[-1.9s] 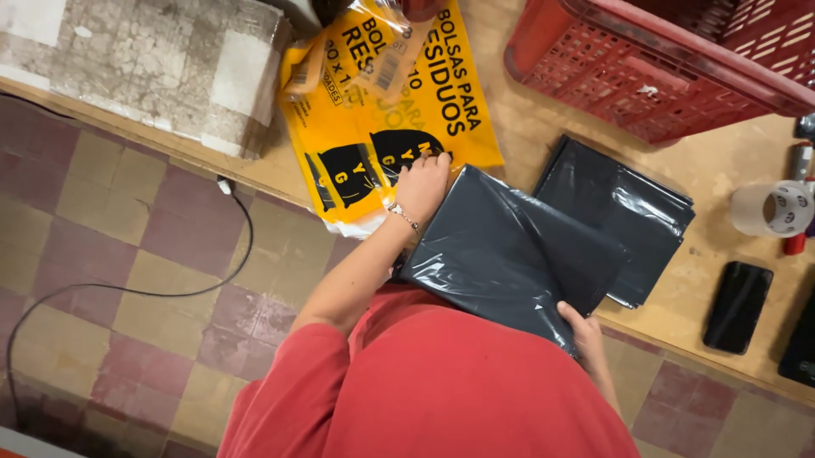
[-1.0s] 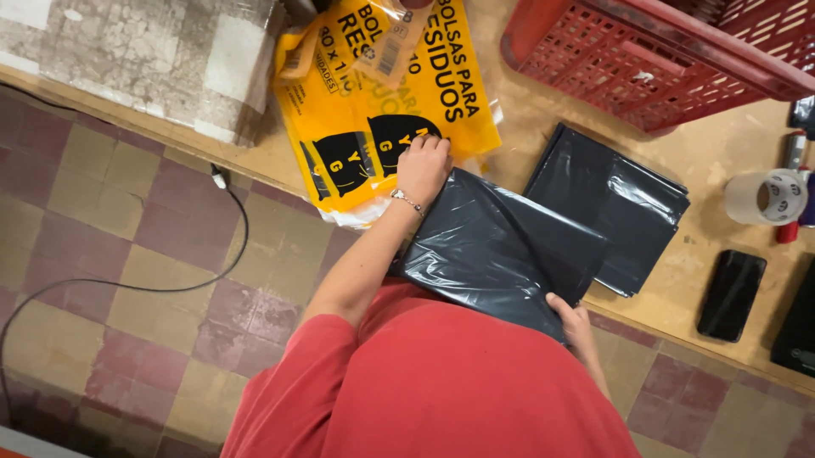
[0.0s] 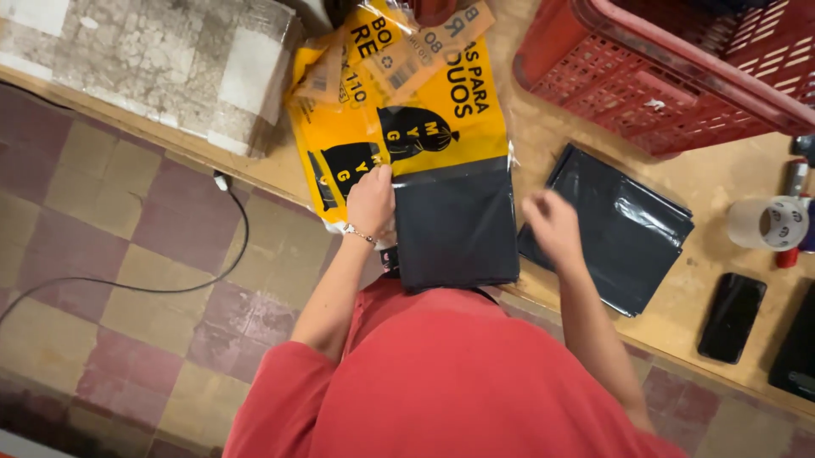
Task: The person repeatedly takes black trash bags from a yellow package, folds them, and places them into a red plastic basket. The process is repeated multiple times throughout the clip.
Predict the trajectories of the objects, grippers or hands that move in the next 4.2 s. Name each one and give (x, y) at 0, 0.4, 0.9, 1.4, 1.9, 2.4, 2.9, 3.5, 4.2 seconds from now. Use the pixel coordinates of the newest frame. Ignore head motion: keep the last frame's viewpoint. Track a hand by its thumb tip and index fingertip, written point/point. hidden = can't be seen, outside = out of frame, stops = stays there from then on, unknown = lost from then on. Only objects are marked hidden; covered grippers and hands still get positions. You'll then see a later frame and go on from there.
folded black trash bags: (456, 223) (458, 211) (464, 190) (517, 160) (624, 227) hidden hidden hidden hidden
yellow printed packaging sleeve: (439, 102) (451, 116) (461, 183) (516, 162) hidden hidden hidden hidden hidden
folded black trash bags: (614, 229) (614, 229) (614, 229) (614, 229) (614, 229) (606, 229) (627, 237) (527, 249) (559, 267)
yellow printed packaging sleeve: (337, 127) (337, 127) (337, 127) (337, 127) (337, 127) (337, 127) (337, 127) (397, 130) (402, 121)
left hand: (387, 185)/(386, 179) (392, 200)/(395, 188) (396, 267)/(397, 256) (443, 198)/(457, 155) outside (522, 234)/(518, 214) (574, 257)/(573, 247) (394, 234)/(403, 205) (432, 194)/(430, 189)
right hand: (516, 205)/(523, 201) (516, 176)/(521, 182) (518, 266)/(515, 271) (547, 207)/(545, 211) (638, 236)/(643, 233) (609, 281)/(653, 285) (598, 305)/(561, 291) (562, 275)/(566, 277) (605, 301)/(616, 283)

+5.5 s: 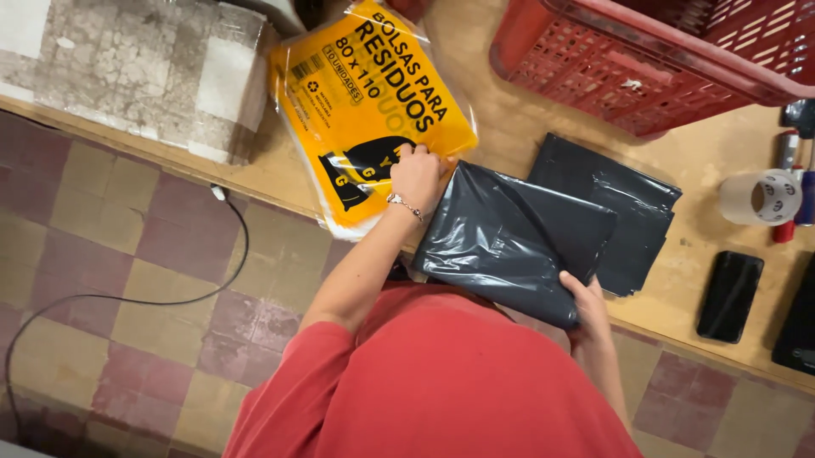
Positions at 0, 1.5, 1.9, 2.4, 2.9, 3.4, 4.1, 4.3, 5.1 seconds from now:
folded black trash bags: (516, 242) (439, 208) (438, 201) (429, 180) (483, 95) hidden hidden hidden hidden
yellow printed packaging sleeve: (379, 108) (380, 95) (419, 140) (427, 181) (499, 43) hidden hidden hidden hidden
folded black trash bags: (611, 206) (611, 206) (611, 206) (611, 206) (611, 206) (611, 206) (593, 211) (580, 216) (542, 248)
yellow printed packaging sleeve: hidden hidden (279, 105) (279, 105) (279, 105) (279, 105) (378, 118) (373, 116) (374, 112)
left hand: (452, 170)/(435, 170) (368, 198)/(367, 186) (383, 245)/(383, 238) (423, 272)/(388, 198) (356, 70)/(392, 30) outside (419, 202)/(412, 199) (420, 176)/(418, 177) (426, 164)/(421, 163)
right hand: (558, 271)/(570, 260) (481, 131)/(485, 126) (500, 204)/(509, 209) (492, 221)/(488, 224) (635, 218)/(620, 218) (617, 249)/(657, 256) (617, 253)/(638, 251) (618, 258)/(618, 265) (590, 287)/(598, 282)

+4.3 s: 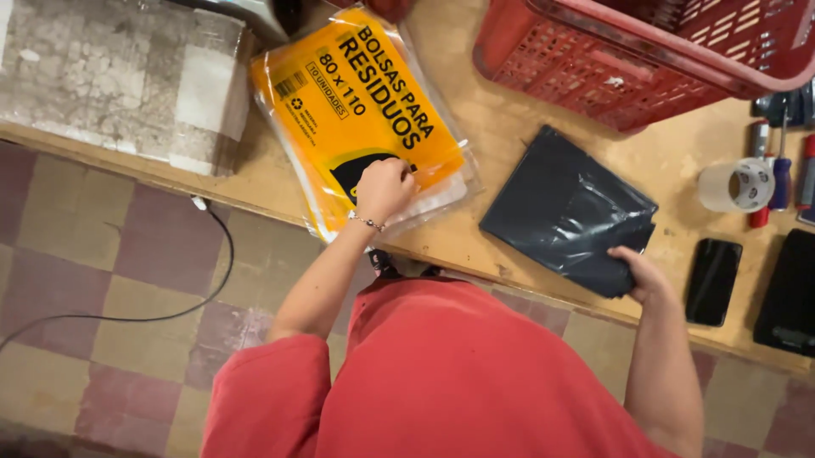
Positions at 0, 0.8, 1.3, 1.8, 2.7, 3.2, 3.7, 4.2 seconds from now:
folded black trash bags: (570, 212) (539, 246) (524, 245) (507, 250) (493, 248) (451, 214) (413, 220) (412, 211)
yellow printed packaging sleeve: (359, 121) (360, 116) (361, 112) (357, 117) (355, 119) (352, 104) stops
left hand: (409, 178)/(406, 179) (414, 166)/(408, 165) (417, 178)/(413, 176) (433, 170)/(416, 176) (400, 183)/(402, 172) (357, 200)/(354, 195) (348, 204)/(345, 197) (349, 218)/(347, 208)
right hand: (604, 249)/(605, 256) (581, 280)/(588, 275) (569, 283)/(575, 273) (557, 280)/(562, 270) (551, 261)/(555, 254) (489, 237)/(498, 235) (469, 272)/(465, 277) (452, 131)/(457, 134)

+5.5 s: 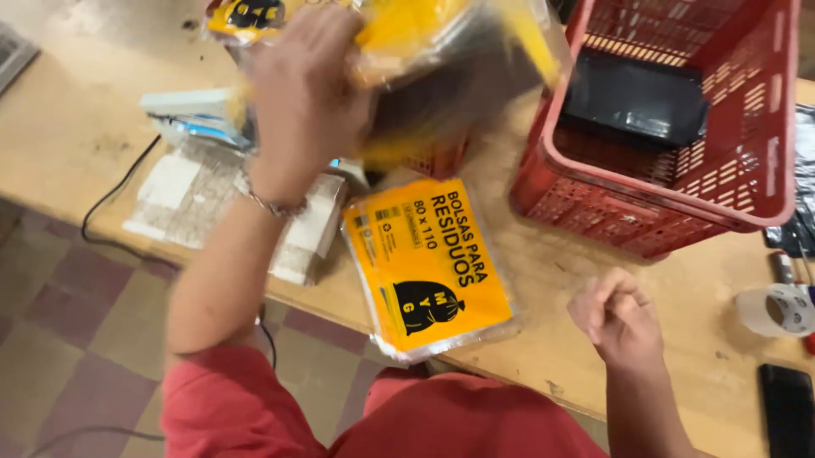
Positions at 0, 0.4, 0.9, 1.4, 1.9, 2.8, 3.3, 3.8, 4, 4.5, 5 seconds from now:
yellow printed packaging sleeve: (427, 64) (326, 7) (357, 23) (357, 23) (357, 23) (357, 23) (357, 23) hidden hidden hidden hidden
stack of black trash bags: (634, 99) (634, 99) (634, 99) (610, 108) (623, 108) (742, 13) (803, 221) (656, 352) (647, 346) (656, 348) (674, 344)
red plastic basket: (662, 127) (662, 127) (662, 127) (655, 98) (665, 99) (694, 102) (660, 164) (631, 217) stops
left hand: (345, 87)/(360, 58) outside/(379, 13) (632, 104)/(610, 96) (590, 88)/(554, 93) (600, 90)/(574, 96) outside (796, 222)/outside (612, 328)/(589, 300) (596, 334)/(571, 319) (587, 363)/(572, 348) (556, 371)/(555, 342)
right hand: (619, 301)/(600, 304) (652, 331)/(629, 333) (720, 238)/(742, 227) (707, 197)/(718, 195) (720, 193)/(725, 195) (728, 213)/(756, 187) (662, 303)/(640, 275) (729, 403)/(743, 397) (727, 404)/(746, 398) (674, 444)/(679, 455) (681, 429)/(652, 424)

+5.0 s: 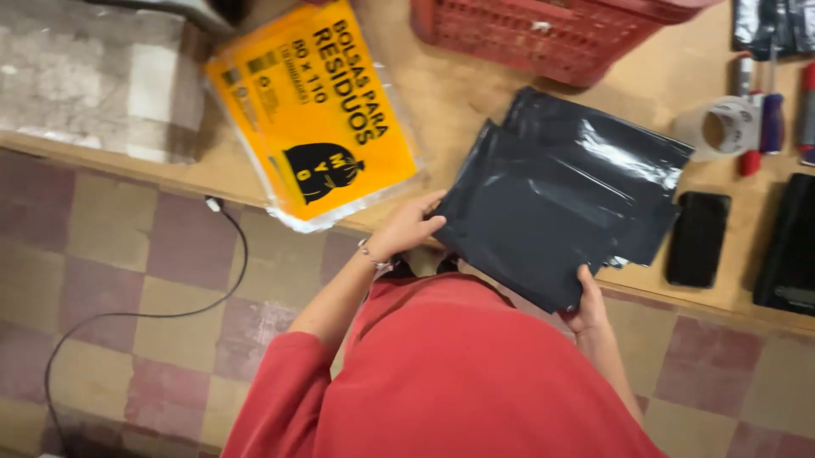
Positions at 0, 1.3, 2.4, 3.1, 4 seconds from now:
folded black trash bags: (535, 223) (443, 249) (431, 246) (431, 248) (367, 190)
yellow printed packaging sleeve: (318, 112) (304, 97) (304, 97) (304, 101) (316, 92)
left hand: (448, 219)/(453, 188) (350, 149)/(347, 145) (358, 156)/(350, 157) (346, 154)/(352, 151) (307, 184)/(304, 181)
right hand: (582, 259)/(560, 257) (476, 299)/(489, 289) (459, 292)/(478, 278) (467, 279)/(484, 268) (412, 208)/(408, 207)

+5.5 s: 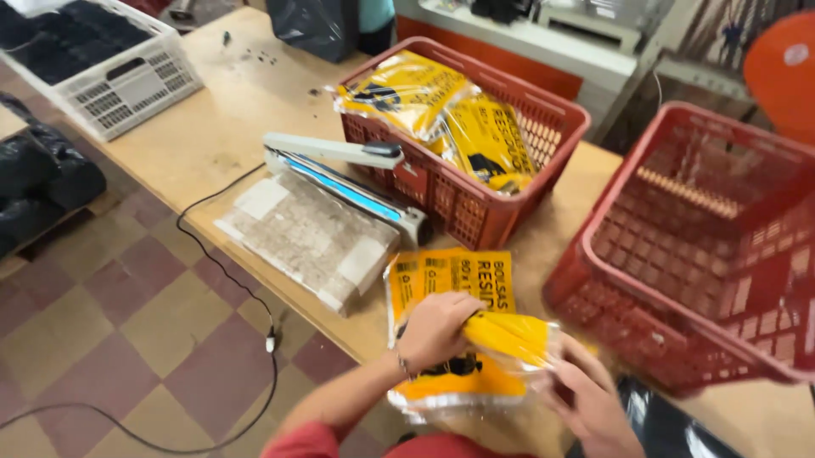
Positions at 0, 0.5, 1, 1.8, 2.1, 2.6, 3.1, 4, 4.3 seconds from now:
folded black trash bags: (512, 343) (464, 47) hidden hidden hidden hidden hidden hidden hidden
yellow printed packaging sleeve: (512, 340) (465, 42) (410, 96) hidden hidden hidden hidden hidden hidden
left hand: (468, 324)/(482, 311) (466, 41)/(469, 37) (521, 342)/(522, 340) (613, 447)/(594, 436) outside/(598, 444) (525, 434)/(531, 425) (453, 398)/(456, 381) (462, 369)/(471, 351) (465, 365)/(466, 366)

